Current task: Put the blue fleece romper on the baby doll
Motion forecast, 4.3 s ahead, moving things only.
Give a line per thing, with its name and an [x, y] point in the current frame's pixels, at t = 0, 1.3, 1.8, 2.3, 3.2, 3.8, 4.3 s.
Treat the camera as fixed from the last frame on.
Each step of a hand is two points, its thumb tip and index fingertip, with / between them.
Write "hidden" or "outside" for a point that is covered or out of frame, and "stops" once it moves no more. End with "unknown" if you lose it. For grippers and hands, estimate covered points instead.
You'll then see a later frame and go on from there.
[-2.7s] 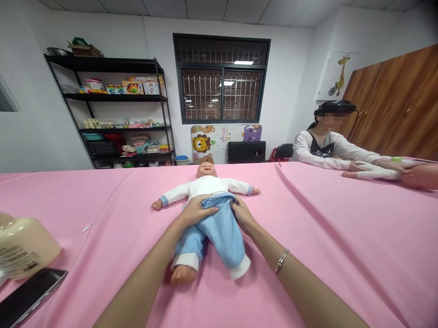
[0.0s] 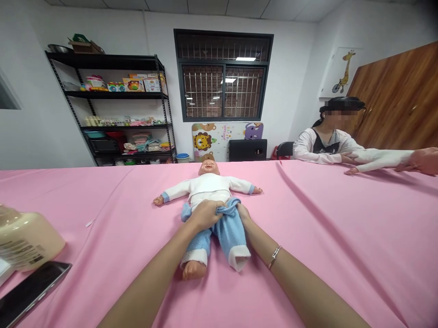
baby doll in white top with blue cuffs: [209, 191] [209, 196] [209, 196] [210, 196] [211, 200] stops
blue fleece romper: [222, 228] [212, 231] [213, 226] [212, 223] [213, 231] stops
left hand: [222, 213]/[228, 213] [202, 204]/[199, 208] [191, 205]/[194, 204] [182, 199]/[190, 206] [195, 192]/[198, 196] [194, 197]/[188, 189] [192, 207]/[190, 212]

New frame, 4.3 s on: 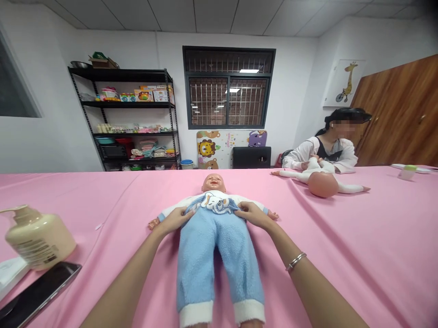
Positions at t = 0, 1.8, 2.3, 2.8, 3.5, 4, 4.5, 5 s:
blue fleece romper: [217, 239] [225, 233] [226, 237] [222, 242] [220, 242] [219, 244] [222, 244] [227, 245]
left hand: [197, 212]/[195, 218] [203, 213]/[204, 204] [197, 220]/[200, 212] [188, 220]/[192, 219] [187, 201]/[184, 200] [179, 206]/[175, 208] [199, 208]/[201, 209] [199, 213]/[201, 209]
right hand: [233, 213]/[239, 215] [261, 194]/[248, 190] unknown

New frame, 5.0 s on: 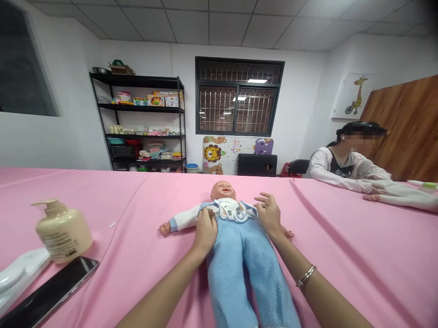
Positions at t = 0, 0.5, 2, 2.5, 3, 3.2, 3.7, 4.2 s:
blue fleece romper: [241, 251] [249, 242] [241, 257] [242, 263] [241, 257] [241, 256] stops
left hand: [213, 216]/[215, 212] [218, 219]/[216, 207] [217, 222]/[222, 217] [214, 218]/[216, 212] [171, 209]/[166, 207] [170, 211]/[161, 202] [220, 215]/[215, 226] [214, 207]/[210, 218]
right hand: [257, 204]/[259, 194] [186, 228]/[185, 223] unknown

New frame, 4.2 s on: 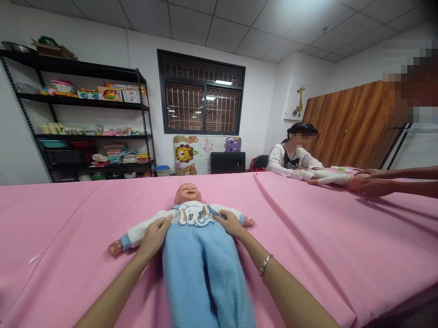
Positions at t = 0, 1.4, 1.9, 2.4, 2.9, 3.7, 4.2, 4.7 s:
left hand: [174, 216]/[171, 228] [215, 222]/[217, 221] [212, 215]/[215, 197] [216, 214]/[219, 208] [218, 216]/[217, 217] [218, 214]/[217, 208] [210, 213]/[216, 195] [216, 210]/[223, 195]
right hand: [213, 216]/[220, 221] [223, 211]/[222, 214] [239, 214]/[235, 205] [233, 207]/[239, 194] [245, 210]/[241, 198] [244, 207]/[245, 196] [230, 202]/[241, 190] [228, 216]/[217, 199]

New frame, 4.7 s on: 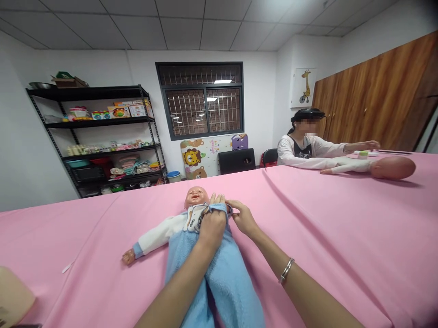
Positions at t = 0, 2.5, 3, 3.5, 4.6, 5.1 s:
blue fleece romper: [214, 264] [206, 255] [205, 259] [207, 258] [209, 259] [211, 257]
left hand: [221, 213]/[227, 197] [177, 222]/[176, 232] [182, 225]/[183, 232] [180, 230]/[176, 238] [187, 229]/[189, 236] [181, 231]/[180, 233]
right hand: [235, 217]/[222, 201] [232, 204]/[229, 210] [230, 221]/[233, 225] [222, 216]/[227, 223] [212, 216]/[214, 222] [226, 213]/[228, 219]

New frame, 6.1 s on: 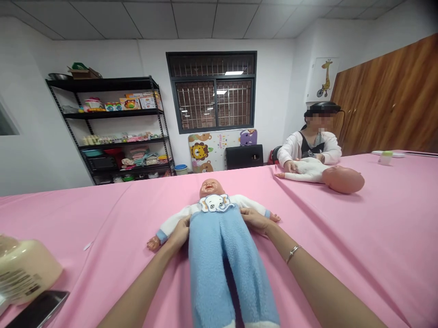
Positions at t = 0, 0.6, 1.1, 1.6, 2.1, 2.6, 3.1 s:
blue fleece romper: [222, 246] [221, 246] [211, 252] [219, 244] stops
left hand: [198, 229]/[203, 224] [183, 229]/[189, 229] [188, 218]/[191, 218] [190, 214]/[191, 217] [190, 215]/[185, 224] [174, 223]/[176, 209] [174, 228]/[176, 219]
right hand: [237, 217]/[234, 219] [240, 204]/[240, 209] [207, 245]/[217, 242] [194, 320]/outside [219, 214]/[219, 200] [238, 208]/[237, 206] [246, 213]/[241, 205]

